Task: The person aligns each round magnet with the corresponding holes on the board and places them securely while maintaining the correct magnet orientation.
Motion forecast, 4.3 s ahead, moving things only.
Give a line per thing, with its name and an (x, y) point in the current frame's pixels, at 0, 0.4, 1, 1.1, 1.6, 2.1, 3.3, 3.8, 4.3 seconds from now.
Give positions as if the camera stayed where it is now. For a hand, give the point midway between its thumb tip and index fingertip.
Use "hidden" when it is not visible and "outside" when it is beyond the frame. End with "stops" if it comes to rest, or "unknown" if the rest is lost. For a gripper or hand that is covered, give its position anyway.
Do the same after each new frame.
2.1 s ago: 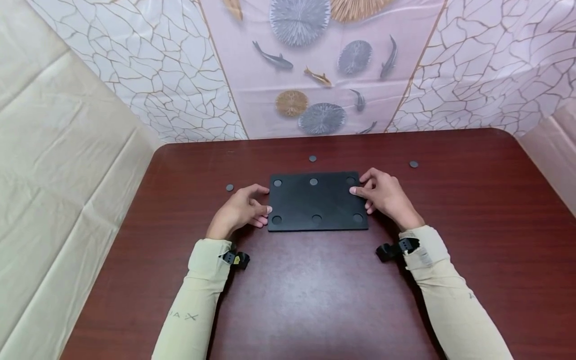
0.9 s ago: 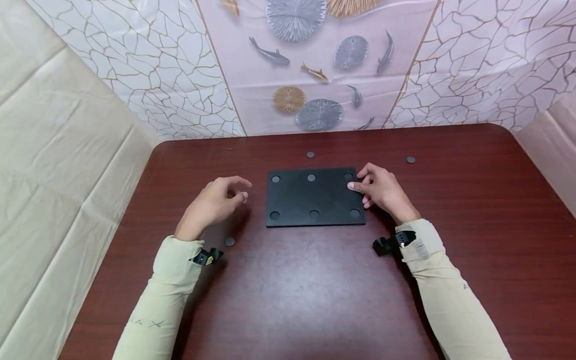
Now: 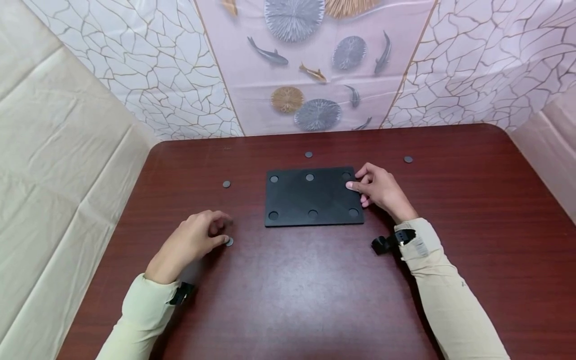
round gray magnet: (229, 241) (229, 241) (229, 243) (230, 243) (230, 242) (231, 241) (252, 224) (260, 216) (269, 209)
left hand: (237, 229) (236, 234) (237, 243) (238, 243) (236, 244) (235, 242) (259, 227) (269, 217) (277, 210)

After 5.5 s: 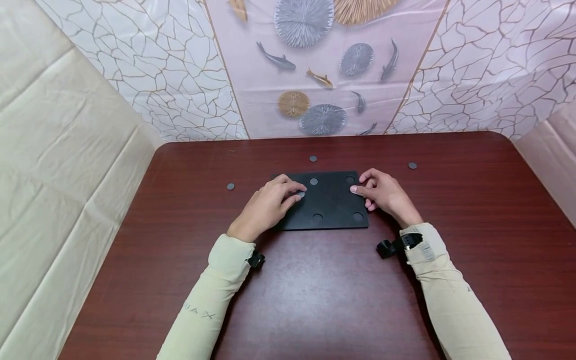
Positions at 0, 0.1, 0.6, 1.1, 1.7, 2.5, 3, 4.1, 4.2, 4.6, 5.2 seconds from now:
round gray magnet: (301, 194) (302, 193) (311, 184) (321, 181) (334, 175) (345, 178) (349, 178) stops
left hand: (309, 194) (310, 192) (318, 185) (328, 182) (341, 175) (350, 178) (356, 177) (355, 180) (355, 181) (356, 182) (348, 173)

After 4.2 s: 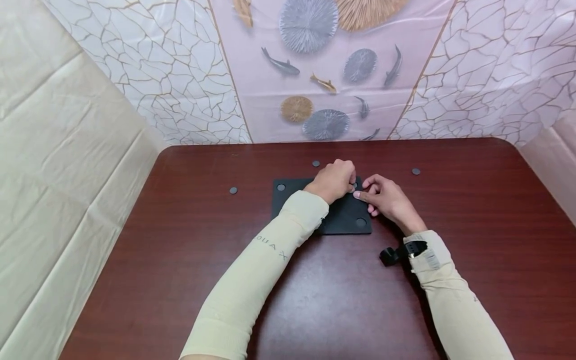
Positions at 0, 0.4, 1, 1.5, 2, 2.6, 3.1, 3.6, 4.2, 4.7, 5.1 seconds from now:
left hand: (358, 186) (359, 187) (351, 178) (341, 181) (328, 185) (306, 185) (288, 183) (280, 183) (261, 185) (245, 187) (239, 188)

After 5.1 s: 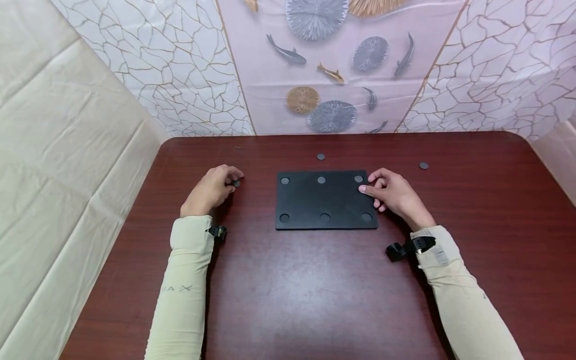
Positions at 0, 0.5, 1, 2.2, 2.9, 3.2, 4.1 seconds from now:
left hand: (243, 181) (244, 182) (244, 182) (246, 180) (262, 178) (271, 179) (285, 187)

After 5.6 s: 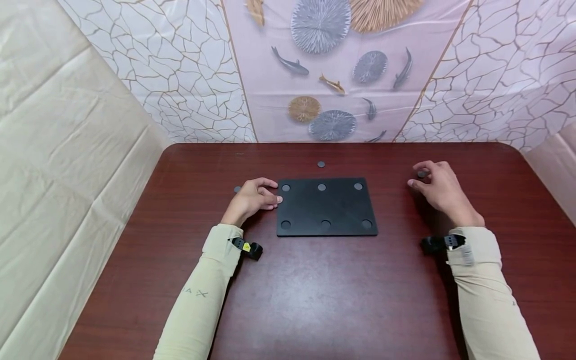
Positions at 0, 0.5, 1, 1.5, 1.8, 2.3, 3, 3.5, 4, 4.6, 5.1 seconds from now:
round gray magnet: (421, 173) (421, 173) (421, 176) (422, 178) (421, 179) (415, 178) (403, 179) (389, 178) (375, 178) (353, 183) (338, 188)
right hand: (415, 175) (422, 172) (422, 176) (424, 179) (423, 180) (415, 177) (404, 180) (391, 178) (379, 178) (356, 183) (341, 187)

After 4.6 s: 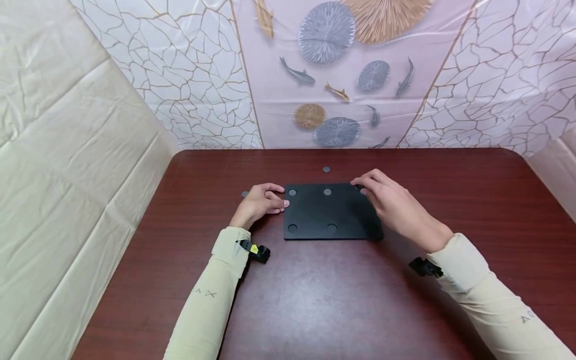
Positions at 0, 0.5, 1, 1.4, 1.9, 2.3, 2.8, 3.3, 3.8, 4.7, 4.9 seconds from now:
round gray magnet: (359, 186) (345, 191) (334, 198) (325, 203) (314, 210) (304, 217) (294, 224) (293, 226) stops
right hand: (362, 187) (347, 191) (337, 200) (329, 204) (318, 211) (309, 219) (299, 225) (298, 228) stops

